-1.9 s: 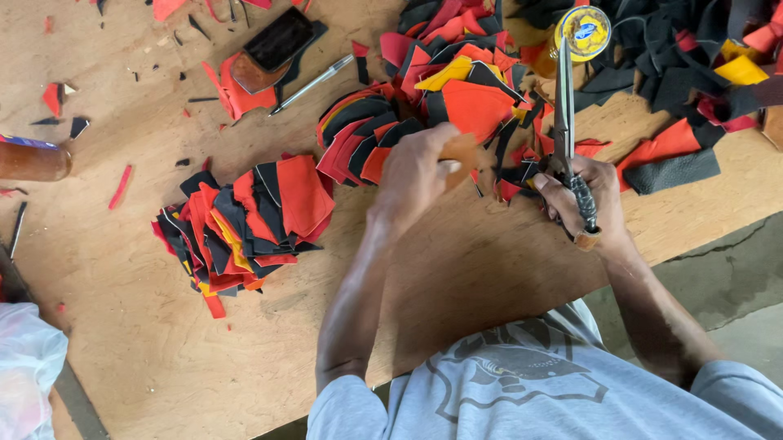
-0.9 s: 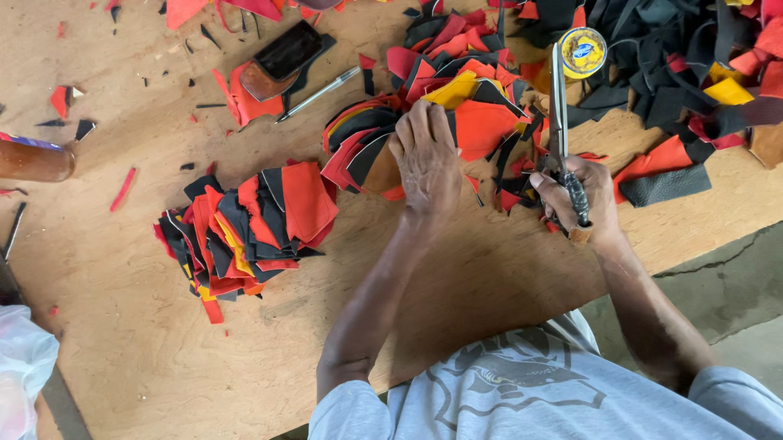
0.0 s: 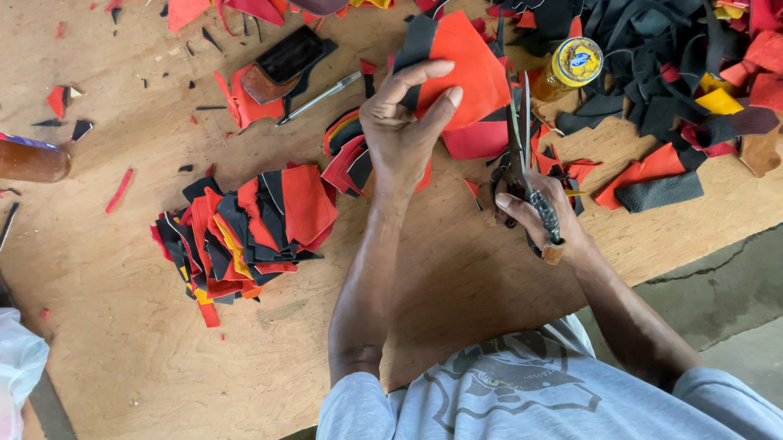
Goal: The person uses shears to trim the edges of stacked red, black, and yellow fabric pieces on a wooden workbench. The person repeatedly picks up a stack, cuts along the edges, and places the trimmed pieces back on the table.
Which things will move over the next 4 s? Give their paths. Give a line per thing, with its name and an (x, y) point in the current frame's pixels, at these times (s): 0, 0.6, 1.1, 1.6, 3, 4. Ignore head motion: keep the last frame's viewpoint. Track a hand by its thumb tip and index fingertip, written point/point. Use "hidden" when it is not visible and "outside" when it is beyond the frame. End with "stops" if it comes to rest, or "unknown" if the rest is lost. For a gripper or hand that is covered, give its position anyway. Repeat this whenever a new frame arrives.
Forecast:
large metal shears: (522, 174) (526, 165) (530, 170) (525, 172) (518, 169) (535, 158)
orange-red fabric piece with black strip: (455, 71) (469, 83) (472, 85) (469, 88) (465, 101) (487, 122)
left hand: (457, 94)/(444, 64) (469, 106)/(415, 37) (468, 100)/(431, 49) (468, 98)/(436, 61) (468, 98)/(458, 79) (499, 116)/(485, 91)
right hand: (497, 197)/(502, 205) (500, 181)/(509, 191) (500, 194)/(503, 194) (505, 191)/(508, 198) (505, 189)/(506, 199) (512, 184)/(513, 184)

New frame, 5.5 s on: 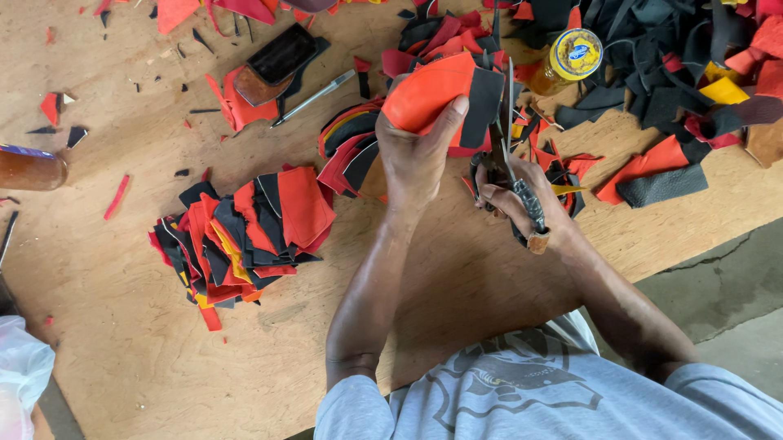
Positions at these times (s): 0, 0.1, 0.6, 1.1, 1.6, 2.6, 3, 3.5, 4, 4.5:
large metal shears: (509, 165) (511, 162) (510, 159) (506, 166) (504, 170) (515, 171) (528, 177) (539, 199) (558, 186) (550, 164)
orange-red fabric piece with black strip: (445, 98) (445, 99) (444, 101) (431, 99) (439, 100) (468, 114) (471, 140) (485, 175) (496, 190) (413, 181)
left hand: (463, 103)/(456, 85) (463, 103)/(457, 87) (465, 104)/(458, 91) (457, 101)/(449, 77) (462, 98)/(452, 78) (479, 114)/(471, 92) (471, 115)/(474, 108) (494, 148)/(487, 147) (497, 183)/(496, 149) (416, 194)/(399, 136)
right hand: (484, 191)/(484, 187) (484, 187)/(483, 182) (486, 184)/(486, 180) (494, 189)/(495, 193) (487, 191)/(488, 198) (506, 196)/(508, 209) (511, 206)/(524, 205) (530, 219)/(541, 221) (534, 211)/(542, 223) (525, 193)/(531, 203)

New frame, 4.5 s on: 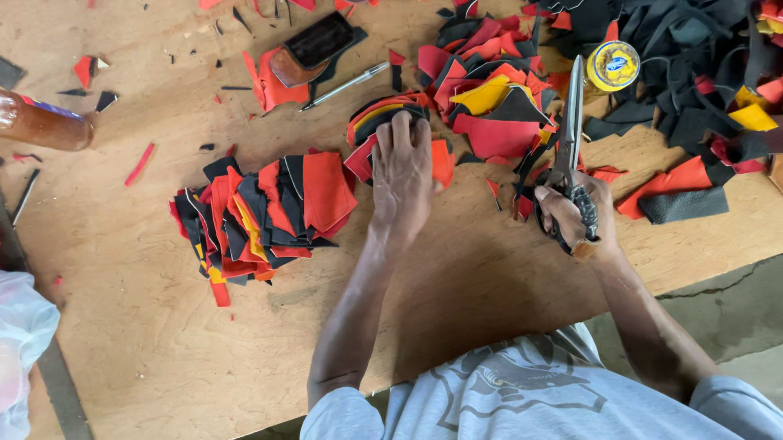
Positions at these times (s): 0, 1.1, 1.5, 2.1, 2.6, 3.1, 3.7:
large metal shears: (569, 165) (584, 158) (569, 167) (556, 165) (546, 151) (532, 144) (535, 144)
orange-red fabric piece with black strip: (438, 161) (393, 153) stops
crimson fabric piece with pointed black part: (499, 130) (522, 135) (509, 88) (517, 79) (497, 70) (486, 77) (495, 76)
left hand: (433, 184)/(422, 125) (497, 153)/(494, 123) (483, 98)/(469, 61) (496, 91)/(468, 27) (503, 95)/(498, 82) (497, 91)/(495, 83) (503, 86)/(503, 82)
right hand: (541, 192)/(546, 203) (553, 186)/(560, 197) (541, 195)/(544, 200) (527, 189)/(537, 198) (517, 177)/(522, 180) (498, 167)/(498, 172) (507, 172)/(507, 183)

